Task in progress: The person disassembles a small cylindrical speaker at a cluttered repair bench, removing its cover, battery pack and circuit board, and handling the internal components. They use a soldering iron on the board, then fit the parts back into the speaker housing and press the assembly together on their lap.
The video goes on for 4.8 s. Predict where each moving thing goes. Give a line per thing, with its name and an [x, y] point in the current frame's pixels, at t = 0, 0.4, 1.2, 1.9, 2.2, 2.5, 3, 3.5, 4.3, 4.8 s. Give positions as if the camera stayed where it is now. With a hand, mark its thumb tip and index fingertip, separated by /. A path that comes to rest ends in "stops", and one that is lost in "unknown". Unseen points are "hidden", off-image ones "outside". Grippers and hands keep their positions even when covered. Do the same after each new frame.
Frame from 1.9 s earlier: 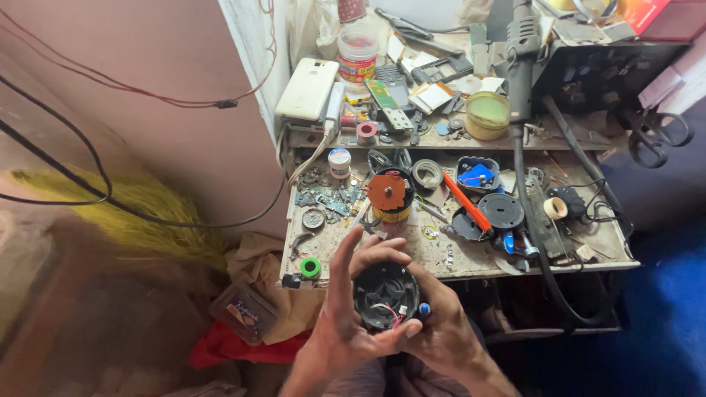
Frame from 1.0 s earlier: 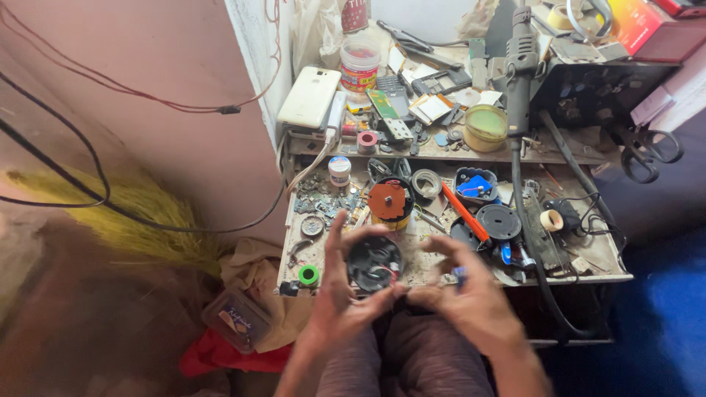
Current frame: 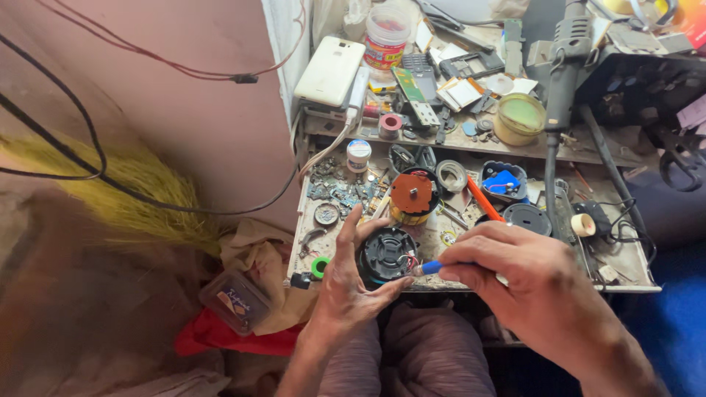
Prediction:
black round speaker insert with green battery: [389, 254] [361, 260] [372, 238] [369, 240] [372, 248] [379, 248] [372, 244] [391, 216] [342, 220] [349, 226]
teal cylindrical speaker housing: [387, 265] [380, 268] [381, 267] [380, 269] [388, 276] [388, 280] [380, 288] [393, 268] [395, 259] [394, 259]
blue-handled screwdriver: [432, 267] [383, 271] [442, 204] [417, 257] [409, 262] [415, 258] [423, 280] [441, 261] [428, 250] [465, 248]
left hand: [410, 282]/[354, 204] [382, 288]/[327, 211] [395, 265]/[342, 191] [392, 266]/[346, 194] [397, 280]/[350, 189] [408, 275]/[366, 179] [405, 264]/[362, 181] [410, 228]/[380, 150] [307, 209]/[346, 190] [313, 216]/[356, 198]
right hand: [451, 276]/[449, 258] [395, 276]/[394, 263] [441, 209]/[456, 183] [392, 270]/[398, 215] [369, 284]/[382, 224] [376, 284]/[386, 233] [382, 308]/[394, 252] [393, 296]/[406, 227] [392, 277]/[413, 222] [430, 241]/[425, 231]

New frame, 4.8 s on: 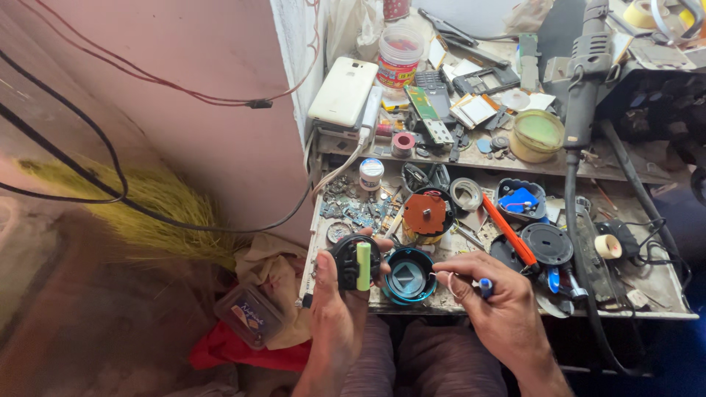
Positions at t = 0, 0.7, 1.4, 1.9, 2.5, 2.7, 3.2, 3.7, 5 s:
black round speaker insert with green battery: [355, 262] [363, 267] [392, 301] outside outside outside outside outside outside
blue-handled screwdriver: [483, 288] [491, 277] [550, 348] outside outside outside outside outside outside
left hand: [316, 254]/[363, 231] [333, 268]/[367, 232] [351, 291]/[397, 260] outside/[472, 353] outside/[468, 393] outside/[458, 392] outside outside outside
right hand: [443, 278]/[438, 267] [454, 265]/[448, 246] [491, 326]/[498, 290] outside/[516, 395] outside outside outside outside outside

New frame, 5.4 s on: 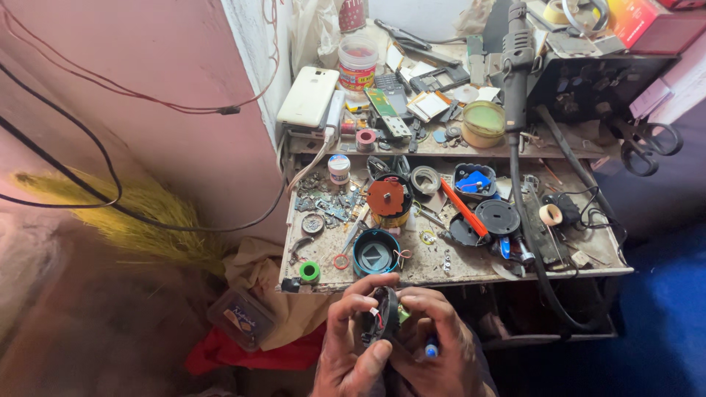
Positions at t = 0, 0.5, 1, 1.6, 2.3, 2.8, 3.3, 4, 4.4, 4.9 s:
black round speaker insert with green battery: [386, 315] [384, 297] [394, 305] [385, 318] [403, 298] [403, 304] [407, 323] [403, 334] stops
blue-handled screwdriver: [431, 351] [443, 305] [447, 317] [441, 324] [456, 310] [465, 323] [467, 349] [471, 368] [466, 364] [466, 366]
left hand: [384, 344]/[371, 300] [391, 324]/[375, 294] [381, 312]/[387, 297] [369, 316]/[373, 310] [394, 317]/[378, 270] [378, 307]/[380, 271] [383, 326]/[387, 281] [371, 343]/[377, 290] [371, 339]/[377, 289] [381, 356]/[376, 289]
right hand: [384, 347]/[407, 298] [411, 306]/[398, 287] [414, 308]/[405, 289] [410, 315]/[397, 299] [421, 301]/[410, 284] [419, 335]/[424, 279] [413, 356]/[425, 298] [411, 369]/[429, 312] [408, 364]/[424, 309] [407, 363]/[425, 314]

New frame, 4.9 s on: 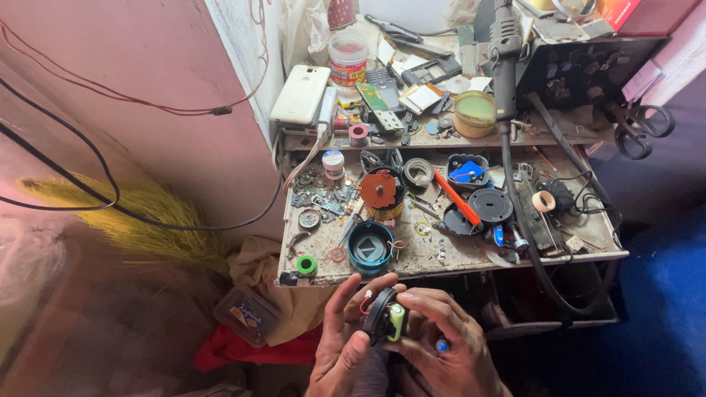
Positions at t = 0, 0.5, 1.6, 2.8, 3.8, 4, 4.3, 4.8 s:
black round speaker insert with green battery: [384, 316] [379, 315] [307, 280] [311, 227] [323, 215] [318, 211] [317, 215] [319, 235]
blue-handled screwdriver: [442, 346] [445, 345] [425, 269] [417, 197] [384, 135] stops
left hand: [357, 337]/[355, 276] [348, 325]/[356, 274] [267, 279]/[292, 246] [281, 226]/[295, 206] [306, 220]/[303, 196] [295, 214]/[300, 192] [289, 215]/[301, 194] [293, 233]/[302, 211]
right hand: [388, 346]/[402, 298] [390, 343]/[409, 287] [399, 271]/[403, 257] [416, 222]/[419, 187] [396, 170]/[394, 156] [396, 168]/[394, 153] [394, 169]/[394, 156] [380, 194]/[378, 184]

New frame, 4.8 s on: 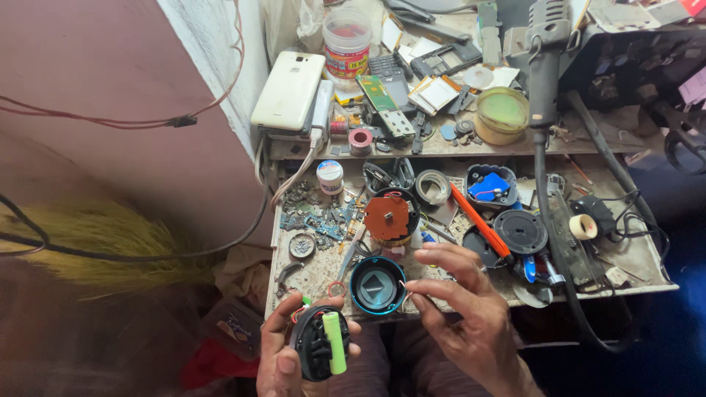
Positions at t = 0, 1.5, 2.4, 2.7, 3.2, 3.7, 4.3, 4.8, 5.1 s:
black round speaker insert with green battery: [321, 343] [331, 346] [334, 354] [342, 337] [382, 369] outside outside outside outside
left hand: [282, 353]/[295, 296] [295, 348]/[308, 296] [294, 357]/[310, 296] [296, 336]/[322, 286] [357, 389]/[329, 303] outside/[332, 359] outside outside outside
right hand: [415, 296]/[412, 283] [424, 292]/[419, 262] [431, 299]/[426, 267] [433, 314]/[434, 274] [392, 396]/[394, 322] outside outside outside outside

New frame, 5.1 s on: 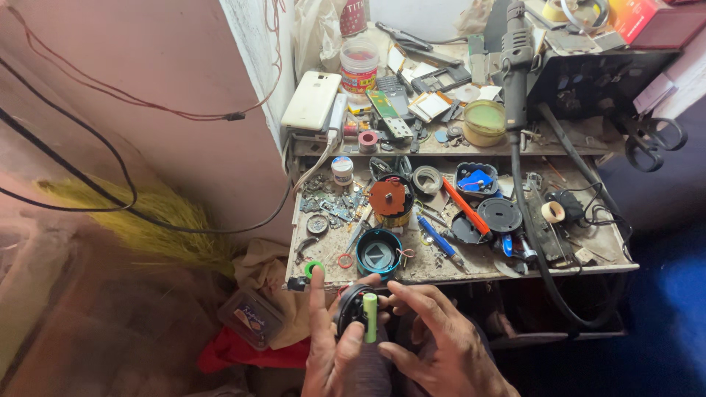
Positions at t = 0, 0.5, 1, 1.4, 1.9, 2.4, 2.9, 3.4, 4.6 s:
black round speaker insert with green battery: [359, 313] [337, 301] [315, 258] [328, 230] [347, 220] stops
blue-handled screwdriver: [440, 240] [440, 240] [440, 240] [440, 240] [440, 240] [440, 240] [442, 231] [440, 229] [445, 208]
left hand: [356, 325]/[313, 270] [339, 312]/[294, 260] [328, 285]/[288, 221] [337, 259]/[309, 204] [343, 256]/[327, 198] [343, 256]/[352, 193] [349, 260]/[360, 201] [355, 266]/[379, 217] [407, 200]/[403, 137]
right hand: [385, 351]/[394, 281] [396, 341]/[401, 286] [455, 278]/[465, 240] [454, 265]/[463, 231] [486, 243]/[493, 216] [460, 249]/[469, 230] [468, 238]/[473, 231] [463, 240]/[465, 226] [470, 241]/[474, 226]

